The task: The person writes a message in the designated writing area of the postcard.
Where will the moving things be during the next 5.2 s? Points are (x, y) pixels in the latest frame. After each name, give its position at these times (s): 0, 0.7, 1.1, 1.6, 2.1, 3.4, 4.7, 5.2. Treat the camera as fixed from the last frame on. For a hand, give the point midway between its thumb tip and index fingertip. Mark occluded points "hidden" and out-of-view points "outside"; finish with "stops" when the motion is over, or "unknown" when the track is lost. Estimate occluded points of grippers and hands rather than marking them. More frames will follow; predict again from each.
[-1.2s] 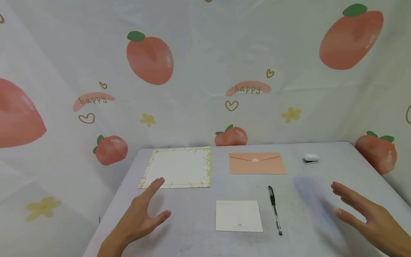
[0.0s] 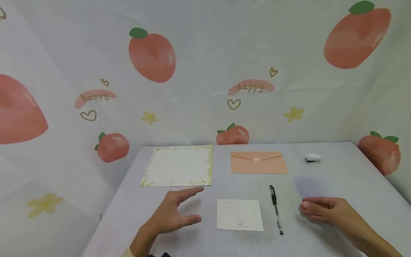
black gel pen with clear barrel: (276, 210) (276, 210) (276, 210) (276, 210) (269, 209) (257, 218) (262, 226) (264, 228)
pen cap with black clip: (272, 192) (272, 192) (272, 191) (266, 191) (250, 199) (234, 217) (237, 225) (238, 226)
left hand: (201, 205) (208, 209) (214, 212) (220, 215) (225, 217) (236, 222) (240, 230) (240, 233)
right hand: (304, 203) (284, 208) (276, 212) (276, 214) (267, 214) (256, 219) (244, 228) (246, 230)

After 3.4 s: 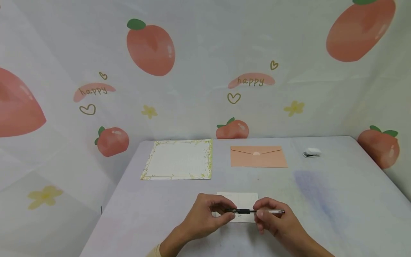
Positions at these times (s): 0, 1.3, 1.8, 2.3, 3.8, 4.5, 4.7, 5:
black gel pen with clear barrel: (256, 211) (260, 219) (263, 221) (291, 203) (293, 202) (288, 200) stops
pen cap with black clip: (233, 211) (236, 218) (237, 219) (211, 191) (205, 200) (194, 199) stops
left hand: (235, 215) (240, 223) (239, 226) (214, 199) (204, 201) (192, 199) stops
right hand: (255, 213) (244, 221) (245, 223) (268, 206) (274, 204) (270, 201) stops

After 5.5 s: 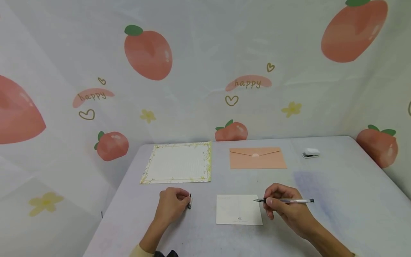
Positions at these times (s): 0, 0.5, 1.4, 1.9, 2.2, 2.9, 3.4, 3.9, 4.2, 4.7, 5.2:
black gel pen with clear barrel: (284, 201) (288, 199) (256, 185) (248, 187) (244, 190) (241, 196) (241, 199) stops
left hand: (187, 200) (195, 192) (218, 209) (216, 216) stops
right hand: (267, 203) (270, 200) (239, 184) (231, 187) (228, 193) (227, 199) (227, 201) stops

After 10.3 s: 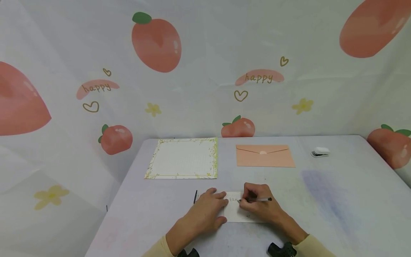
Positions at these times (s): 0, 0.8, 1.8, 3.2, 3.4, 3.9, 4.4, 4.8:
black gel pen with clear barrel: (255, 200) (257, 198) (257, 199) (263, 189) (265, 189) (271, 195) (275, 200) (276, 203)
left hand: (226, 214) (226, 214) (226, 213) (226, 214) (226, 214) (226, 214) (224, 209) (219, 204)
right hand: (243, 203) (244, 201) (245, 202) (247, 191) (248, 192) (254, 196) (259, 200) (259, 204)

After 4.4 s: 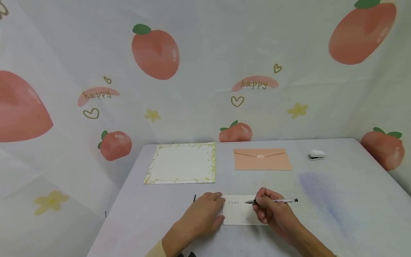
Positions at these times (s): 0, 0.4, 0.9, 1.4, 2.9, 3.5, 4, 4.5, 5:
black gel pen with clear barrel: (272, 201) (272, 205) (276, 213) (281, 218) (281, 223) (282, 223) (276, 225) (270, 227) (267, 228)
pen cap with black clip: (195, 199) (195, 199) (195, 199) (195, 199) (197, 203) (217, 214) (234, 223) (240, 226) (243, 228)
left hand: (222, 211) (217, 207) (193, 209) (183, 204) (197, 209) (218, 221) (234, 231) (241, 234) (244, 235)
right hand: (256, 202) (256, 205) (261, 214) (266, 219) (266, 225) (268, 223) (264, 227) (258, 228) (255, 229)

